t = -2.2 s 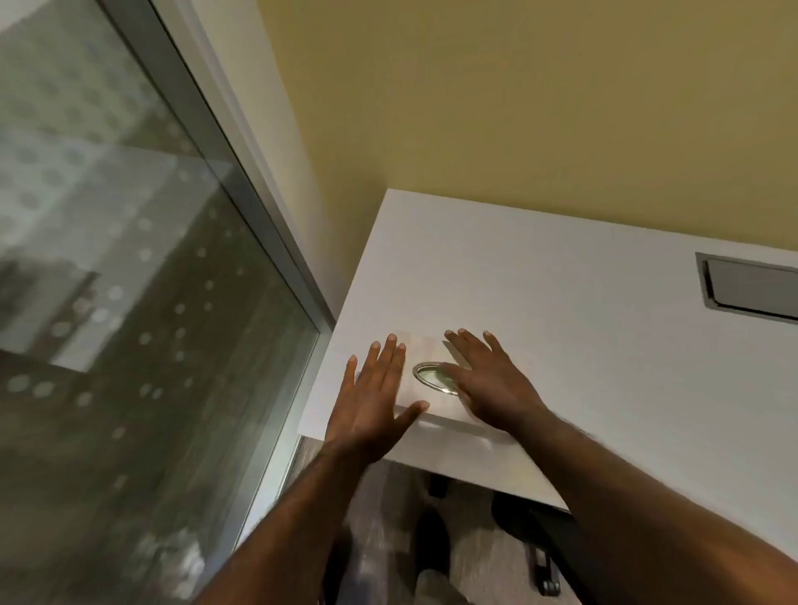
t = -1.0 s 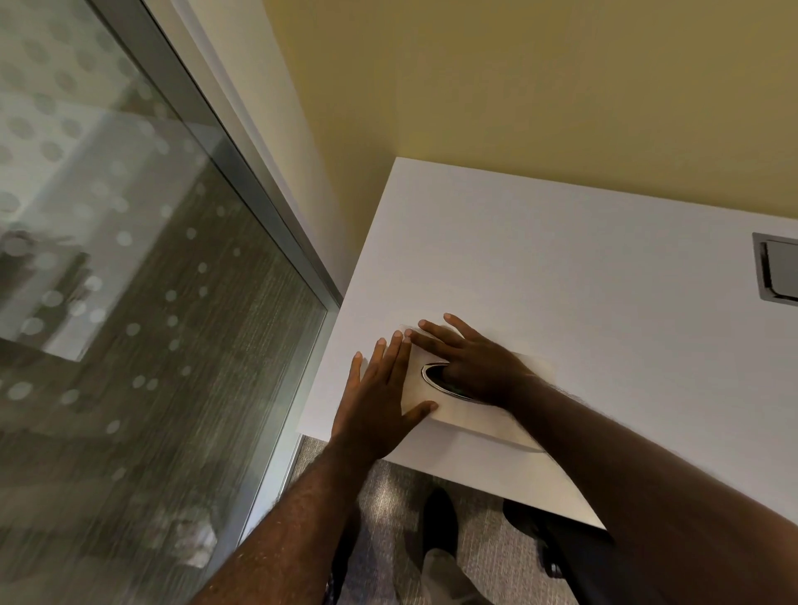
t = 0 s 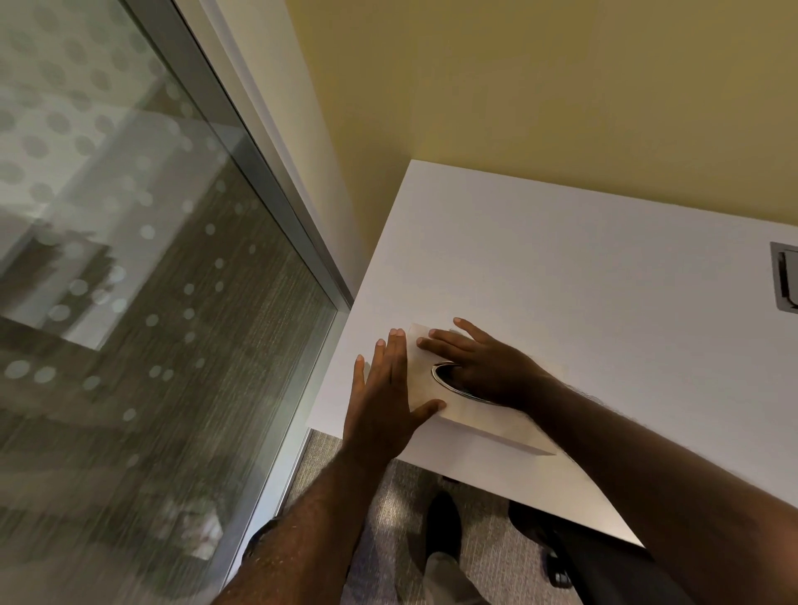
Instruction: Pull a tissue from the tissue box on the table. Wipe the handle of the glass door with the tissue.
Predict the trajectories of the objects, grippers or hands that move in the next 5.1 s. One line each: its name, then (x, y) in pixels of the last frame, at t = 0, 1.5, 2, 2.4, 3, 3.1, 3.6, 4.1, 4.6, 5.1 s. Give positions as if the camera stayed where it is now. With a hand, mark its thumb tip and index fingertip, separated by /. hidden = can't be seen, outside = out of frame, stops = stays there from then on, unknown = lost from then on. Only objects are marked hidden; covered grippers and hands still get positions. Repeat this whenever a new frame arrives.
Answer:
white paper tissue: hidden (423, 380) outside outside hidden hidden hidden hidden hidden hidden
left hand: (446, 401)/(403, 342) (447, 408)/(399, 342) outside/(189, 548) outside unknown
right hand: (446, 376)/(452, 380) (427, 356)/(416, 310) outside outside unknown

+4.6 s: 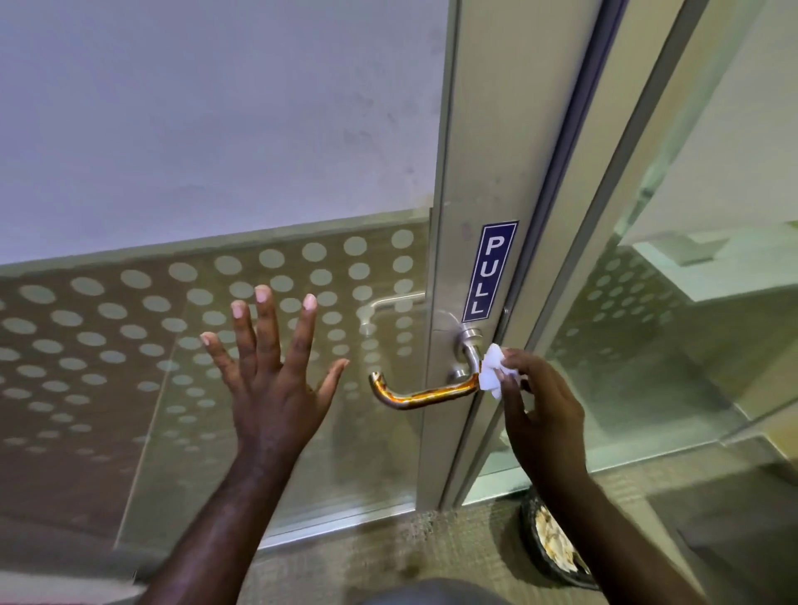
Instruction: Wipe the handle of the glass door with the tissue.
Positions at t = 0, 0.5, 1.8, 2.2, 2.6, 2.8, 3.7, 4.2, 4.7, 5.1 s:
white paper tissue: (494, 371) (478, 364) (437, 389) (438, 393) (398, 397) (375, 386) (361, 380) (386, 424) (350, 392) (360, 483)
left hand: (345, 358)/(308, 296) (346, 357)/(300, 300) (347, 358)/(296, 305) stops
right hand: (510, 375)/(502, 359) (512, 394)/(475, 354) (462, 409)/(442, 373) (451, 410)/(447, 380) (419, 413)/(408, 383) (393, 395)/(386, 373) (378, 399)/(377, 385) (418, 421)/(401, 400) (369, 395)/(367, 379) (392, 484)/(371, 470)

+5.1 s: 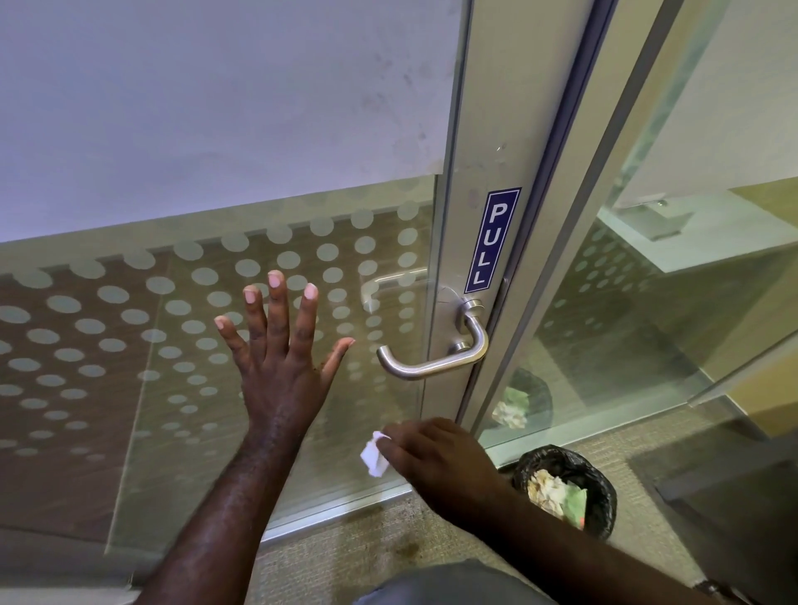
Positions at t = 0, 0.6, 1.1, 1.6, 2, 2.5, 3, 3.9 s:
white paper tissue: (375, 454) (464, 389) (477, 381) (469, 375) (492, 355) (432, 389) (382, 393) (530, 326)
right hand: (406, 452)/(385, 441) (468, 375)/(472, 376) (491, 374)/(481, 360) (478, 368)/(472, 357) (491, 339)/(487, 354) (435, 378)/(436, 371) (386, 379)/(390, 375) (533, 324)/(541, 320)

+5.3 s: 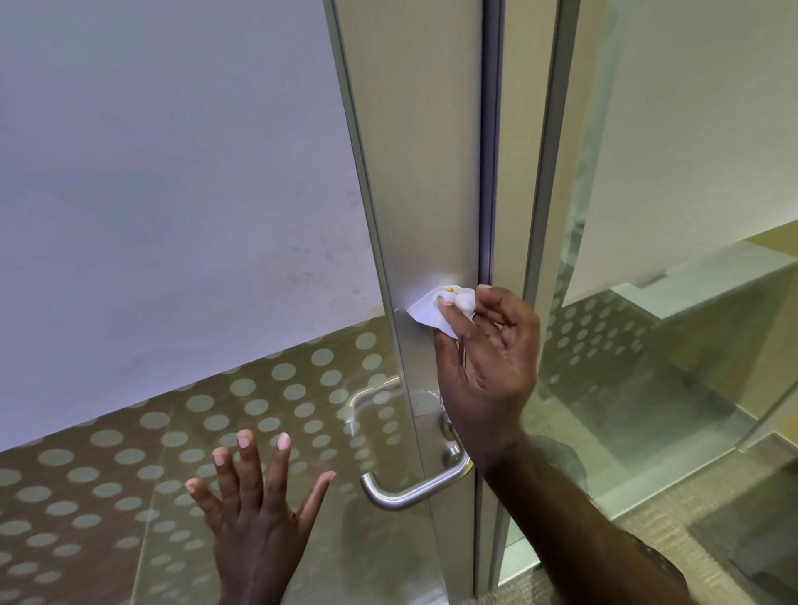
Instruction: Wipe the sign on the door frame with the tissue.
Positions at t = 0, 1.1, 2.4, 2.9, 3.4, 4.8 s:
white paper tissue: (443, 308) (442, 323) (421, 344) (439, 303) (445, 297) (465, 470)
left hand: (330, 467)/(276, 430) (330, 469)/(276, 429) (329, 468)/(274, 431) (331, 468)/(277, 432) (331, 467)/(278, 433) (336, 491)/(281, 444)
right hand: (455, 315)/(457, 292) (438, 342)/(443, 314) (432, 375)/(431, 333) (448, 331)/(452, 289) (447, 336)/(449, 290) (496, 488)/(468, 461)

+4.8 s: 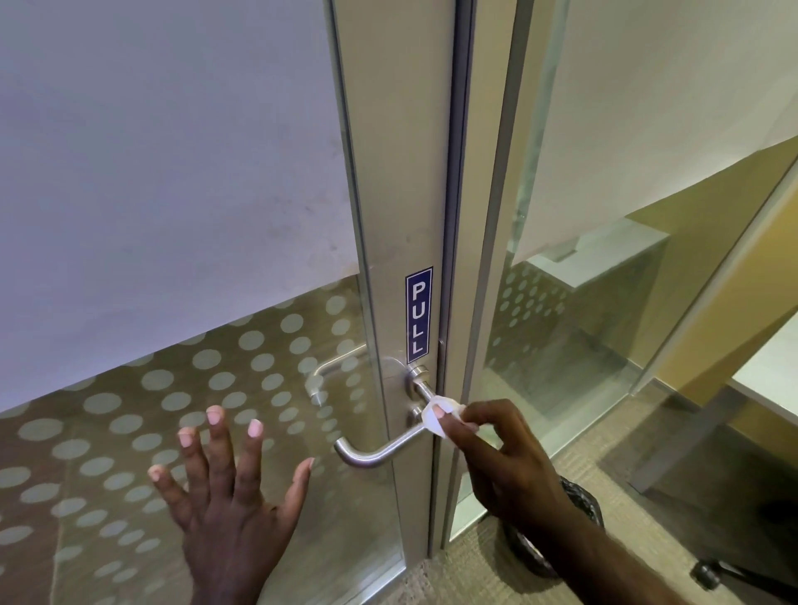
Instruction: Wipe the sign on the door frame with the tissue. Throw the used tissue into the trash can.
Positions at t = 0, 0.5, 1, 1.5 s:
white paper tissue: (440, 415) (557, 409) (620, 418) (605, 449)
left hand: (312, 459)/(254, 415) (534, 528)/(539, 468) (568, 421)/(586, 372) (558, 394)/(569, 360)
right hand: (468, 427)/(443, 406) (580, 422)/(570, 399) (633, 432)/(631, 428) (621, 465)/(618, 463)

